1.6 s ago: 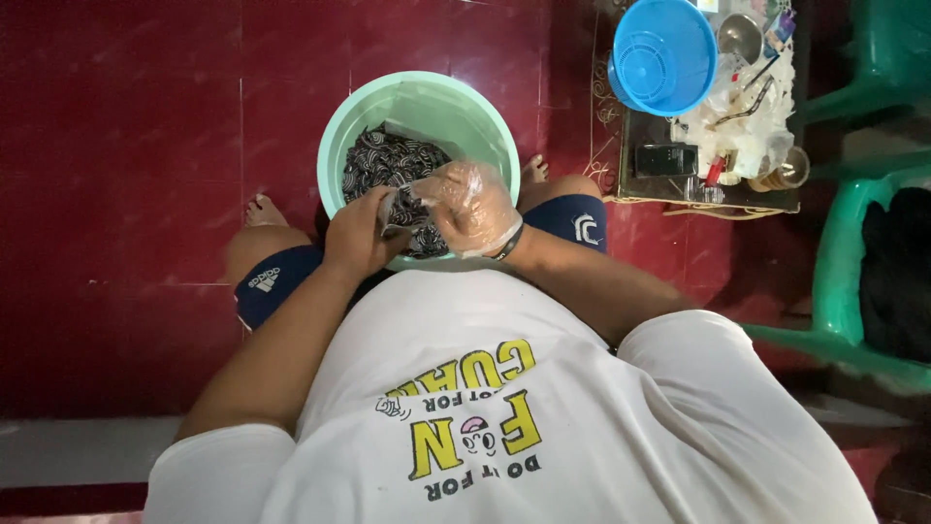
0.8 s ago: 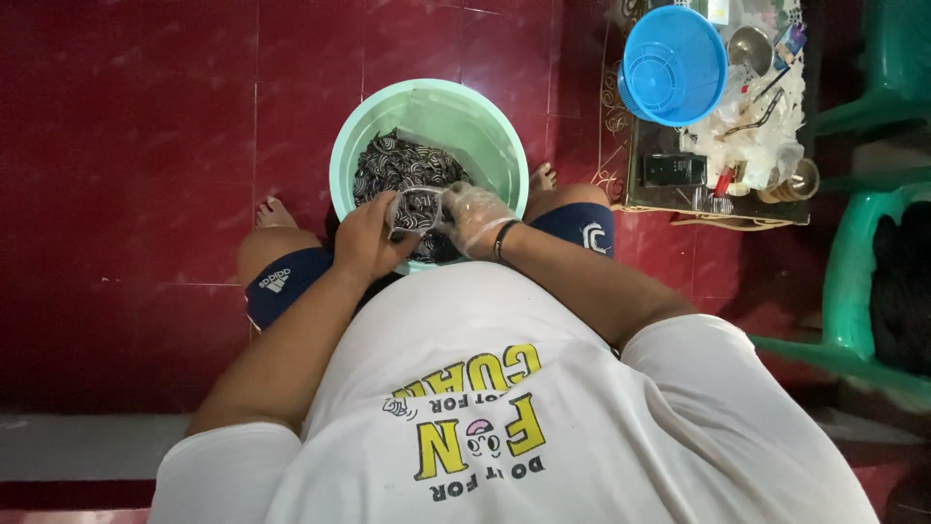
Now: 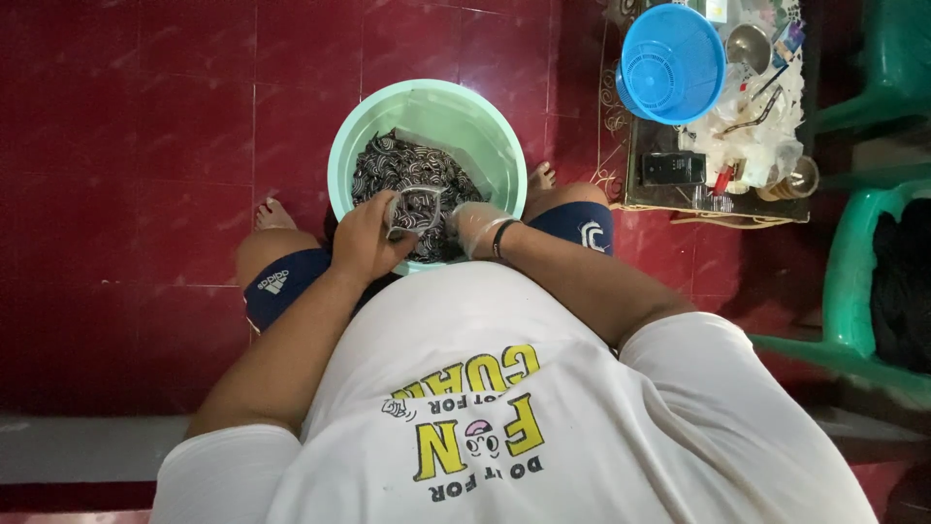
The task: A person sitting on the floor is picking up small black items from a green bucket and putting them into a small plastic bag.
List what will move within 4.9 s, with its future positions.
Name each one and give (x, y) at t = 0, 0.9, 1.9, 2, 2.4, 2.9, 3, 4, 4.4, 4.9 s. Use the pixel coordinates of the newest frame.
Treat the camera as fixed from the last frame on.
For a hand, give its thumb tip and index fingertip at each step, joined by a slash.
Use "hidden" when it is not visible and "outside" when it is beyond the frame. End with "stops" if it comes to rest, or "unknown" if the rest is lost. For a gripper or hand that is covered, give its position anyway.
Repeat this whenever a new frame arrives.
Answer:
right hand: (472, 235)/(477, 238) (465, 232)/(465, 228) (444, 199)/(436, 211) (442, 203)/(435, 209) (445, 194)/(436, 192) (447, 239)/(456, 231) (456, 237)/(462, 241) (446, 173)/(451, 169) (434, 198)/(423, 207) (448, 191)/(450, 203)

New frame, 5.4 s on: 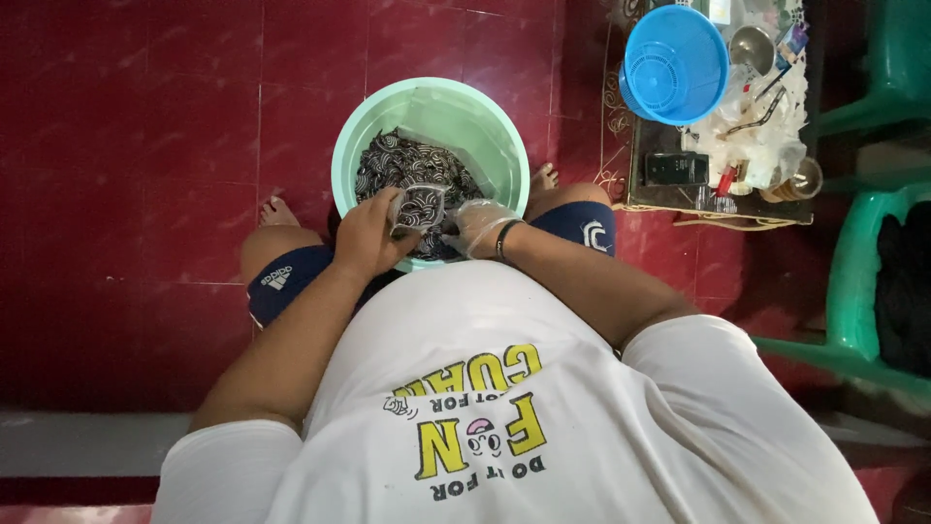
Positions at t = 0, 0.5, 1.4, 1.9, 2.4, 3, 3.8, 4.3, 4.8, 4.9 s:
right hand: (448, 237)/(464, 234) (459, 232)/(462, 237) (458, 232)/(468, 235) (463, 235)/(464, 238) (452, 239)/(454, 235) (455, 238)/(465, 239) (448, 223)/(456, 225) (451, 197)/(437, 195) (464, 182)/(445, 180) (459, 185)/(456, 188)

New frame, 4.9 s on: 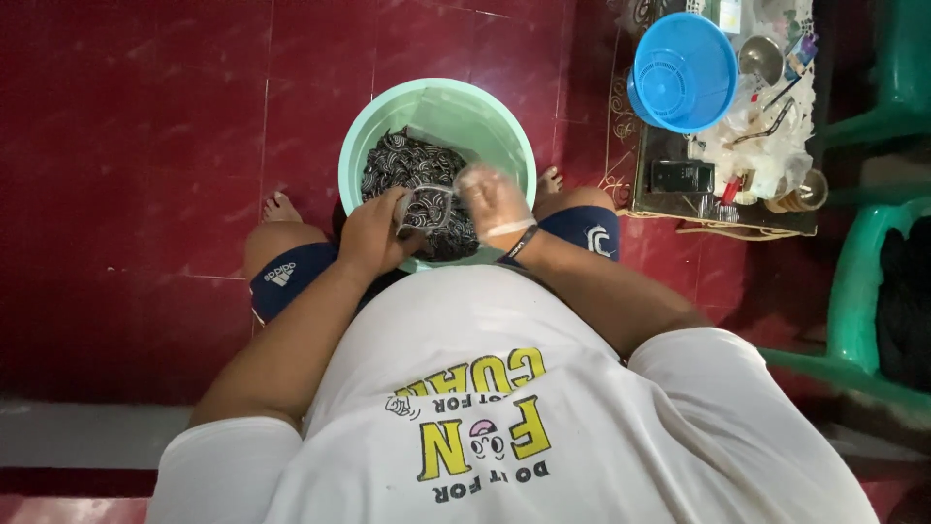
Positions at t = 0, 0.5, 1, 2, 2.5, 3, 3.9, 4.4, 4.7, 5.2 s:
right hand: (466, 186)/(464, 189) (459, 234)/(460, 240) (459, 227)/(459, 230) (465, 228)/(478, 231) (459, 232)/(471, 242) stops

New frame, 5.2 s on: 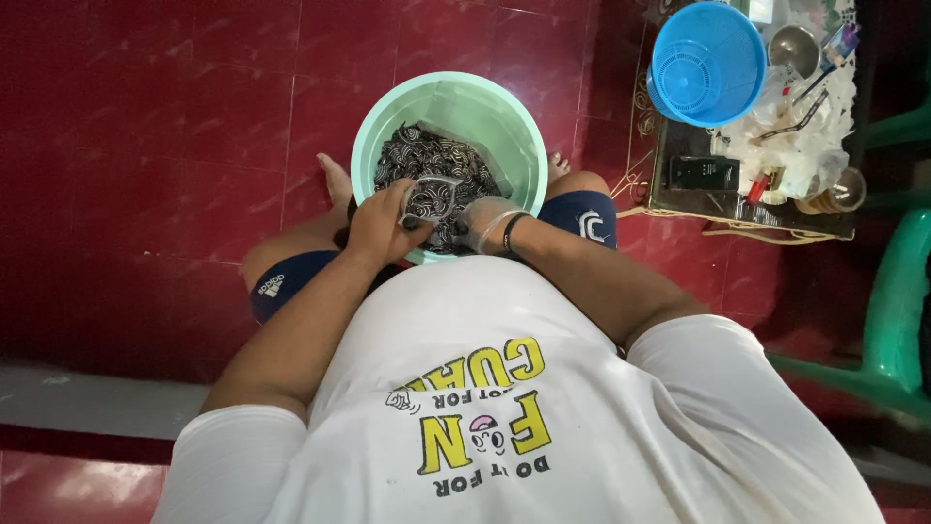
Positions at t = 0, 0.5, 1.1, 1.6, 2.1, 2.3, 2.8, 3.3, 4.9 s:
right hand: (471, 230)/(479, 238) (459, 229)/(467, 238) (453, 228)/(464, 224) (458, 231)/(465, 227) (471, 237)/(477, 236) (459, 232)/(469, 234) (466, 229)/(474, 231) (453, 220)/(457, 220) (466, 194)/(477, 183)

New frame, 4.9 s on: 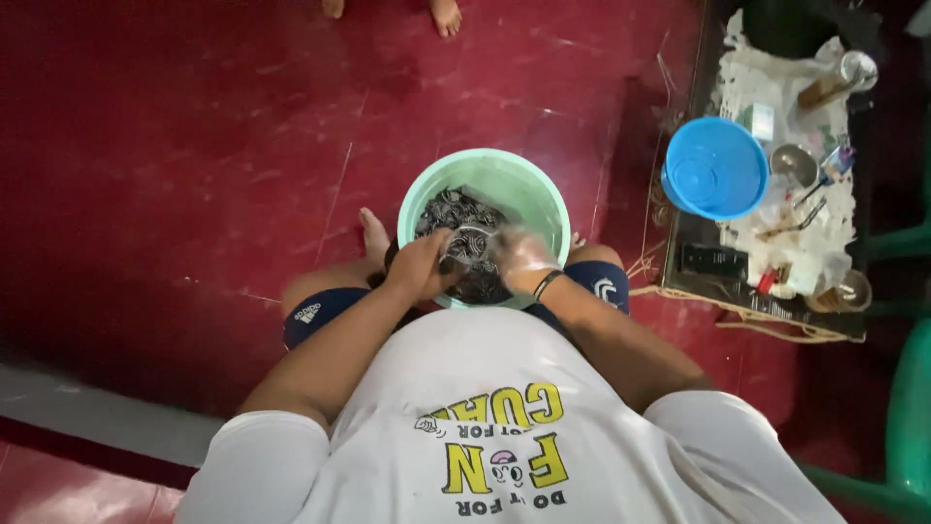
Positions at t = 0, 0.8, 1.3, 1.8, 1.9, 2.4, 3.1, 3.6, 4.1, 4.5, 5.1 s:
left hand: (460, 272)/(450, 235) (460, 269)/(446, 226) stops
right hand: (490, 251)/(501, 243) (494, 277)/(493, 282) (491, 234)/(491, 235) (484, 241)/(476, 228) (481, 243)/(473, 231) (473, 241)/(468, 237) (482, 283)/(485, 277) (496, 270)/(496, 273) (483, 266)/(479, 261) (484, 262)/(486, 261) (501, 230)/(493, 223)

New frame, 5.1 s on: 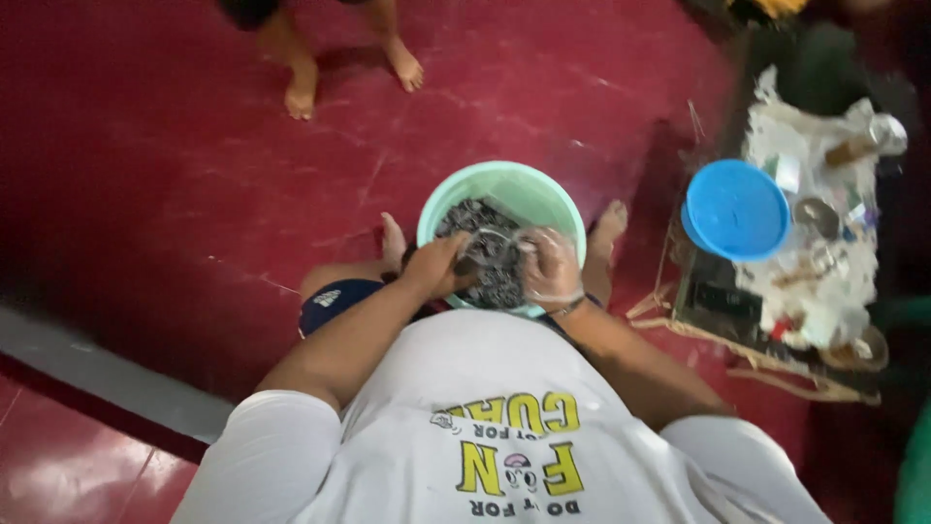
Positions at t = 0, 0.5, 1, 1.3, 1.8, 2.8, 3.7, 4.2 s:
small clear plastic bag: (487, 249) (478, 256) (476, 255) (472, 254) (455, 244) (498, 215) (486, 238) (490, 245)
light green plastic bucket: (500, 240) (500, 240) (500, 240) (488, 238) (478, 230) (498, 224) (514, 257) (514, 240)
left hand: (475, 282)/(466, 236) (480, 278)/(467, 241) (477, 283)/(470, 249) (472, 281)/(468, 243) (462, 279)/(452, 247) (495, 253)/(490, 216) (485, 255)/(484, 209) (493, 279)/(492, 216)
right hand: (526, 245)/(518, 238) (506, 252)/(498, 239) (527, 244)/(530, 226) (551, 270)/(582, 233) (542, 273)/(534, 266) (604, 237)/(601, 246) (577, 319)/(584, 320) (519, 313)/(516, 309)

